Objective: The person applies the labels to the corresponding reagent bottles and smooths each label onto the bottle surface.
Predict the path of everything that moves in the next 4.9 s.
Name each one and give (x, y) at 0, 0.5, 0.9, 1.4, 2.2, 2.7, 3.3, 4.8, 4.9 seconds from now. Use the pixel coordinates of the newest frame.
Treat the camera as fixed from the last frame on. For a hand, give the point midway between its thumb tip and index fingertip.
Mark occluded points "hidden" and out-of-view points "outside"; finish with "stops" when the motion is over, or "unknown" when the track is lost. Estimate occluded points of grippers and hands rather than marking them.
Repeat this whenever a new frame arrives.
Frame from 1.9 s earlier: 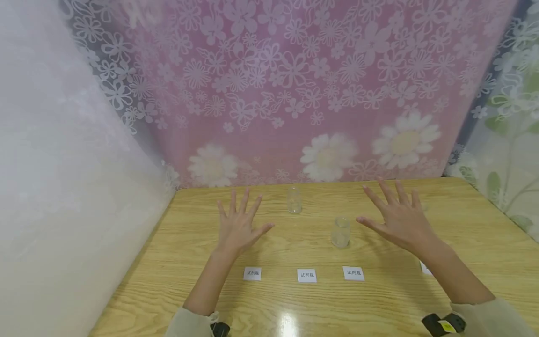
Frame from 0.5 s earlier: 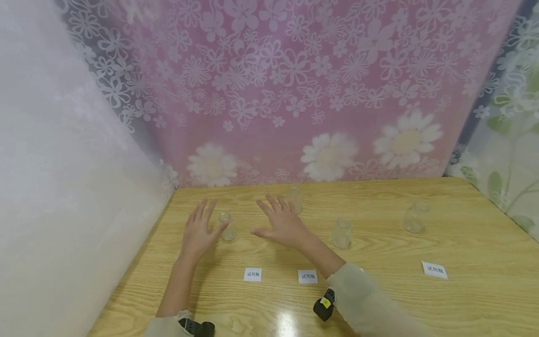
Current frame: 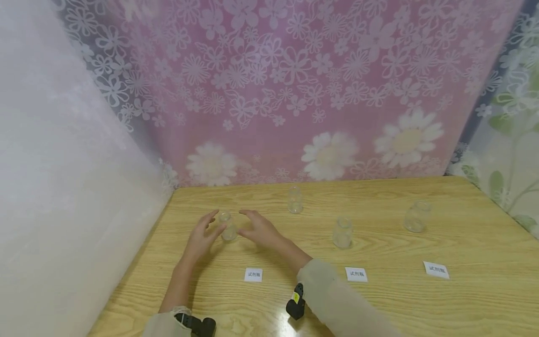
small clear glass bottle: (227, 227) (229, 227) (236, 228) (246, 230) (253, 232) (254, 236) stops
left hand: (227, 217) (231, 222) (238, 224) (247, 225) (254, 228) (256, 232) (256, 234) (259, 271) (259, 270)
right hand: (245, 221) (237, 221) (244, 222) (255, 223) (262, 226) (263, 230) (262, 234) (264, 270) (265, 270)

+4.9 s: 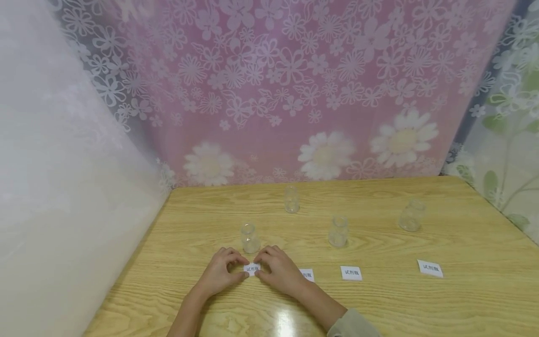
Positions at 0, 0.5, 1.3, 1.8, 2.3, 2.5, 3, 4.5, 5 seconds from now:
white printed label: (252, 270) (252, 267) (251, 265) stops
left hand: (255, 269) (255, 266) (254, 264) (253, 257) (251, 256) (251, 257) (252, 258) (255, 262) (252, 258)
right hand: (261, 268) (263, 268) (262, 263) (263, 254) (263, 252) (263, 252) (264, 252) (260, 261) (261, 260)

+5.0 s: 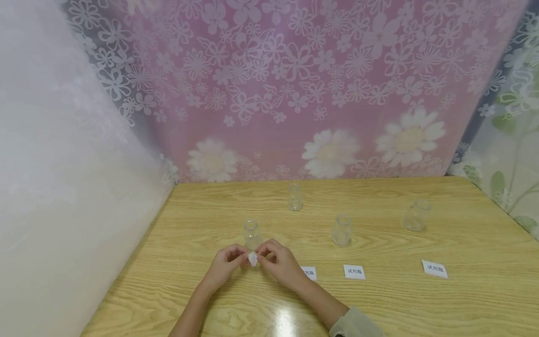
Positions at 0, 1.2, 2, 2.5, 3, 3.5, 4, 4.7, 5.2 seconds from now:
left hand: (255, 255) (240, 243) (234, 243) (233, 245) (232, 245) (245, 245) (263, 255) (262, 252) (258, 250)
right hand: (264, 257) (263, 257) (266, 255) (266, 255) (266, 255) (271, 251) (268, 251) (267, 247) (272, 247)

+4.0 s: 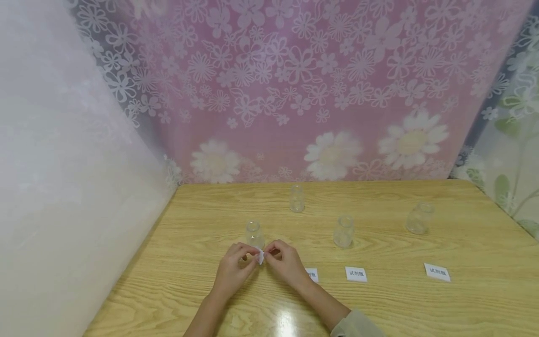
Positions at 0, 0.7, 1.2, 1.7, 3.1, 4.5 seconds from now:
white printed label: (260, 256) (259, 252) (260, 251) (259, 250) (255, 245) (256, 243)
left hand: (265, 256) (263, 253) (260, 251) (257, 250) (257, 246) (255, 241)
right hand: (270, 252) (269, 249) (273, 248) (273, 248) (268, 245) (267, 242)

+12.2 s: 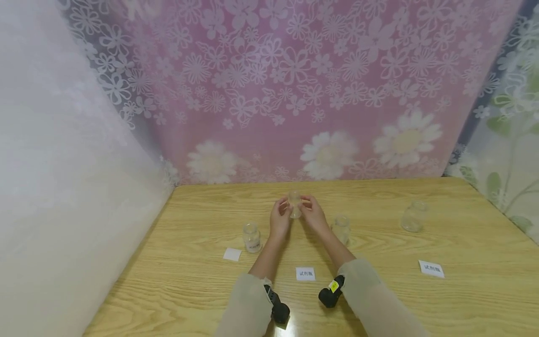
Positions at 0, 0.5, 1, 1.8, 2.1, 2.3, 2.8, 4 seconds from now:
small clear glass bottle: (295, 205) (295, 212) (296, 220) (296, 230) (297, 233) stops
white printed label: (306, 273) (306, 273) (306, 273) (306, 273) (306, 273) (306, 273) (306, 273) (299, 263)
left hand: (295, 201) (295, 209) (295, 216) (296, 227) (296, 229) (296, 230) (294, 241) (303, 262)
right hand: (305, 200) (306, 208) (306, 215) (307, 226) (308, 229) (308, 229) (316, 246) (311, 262)

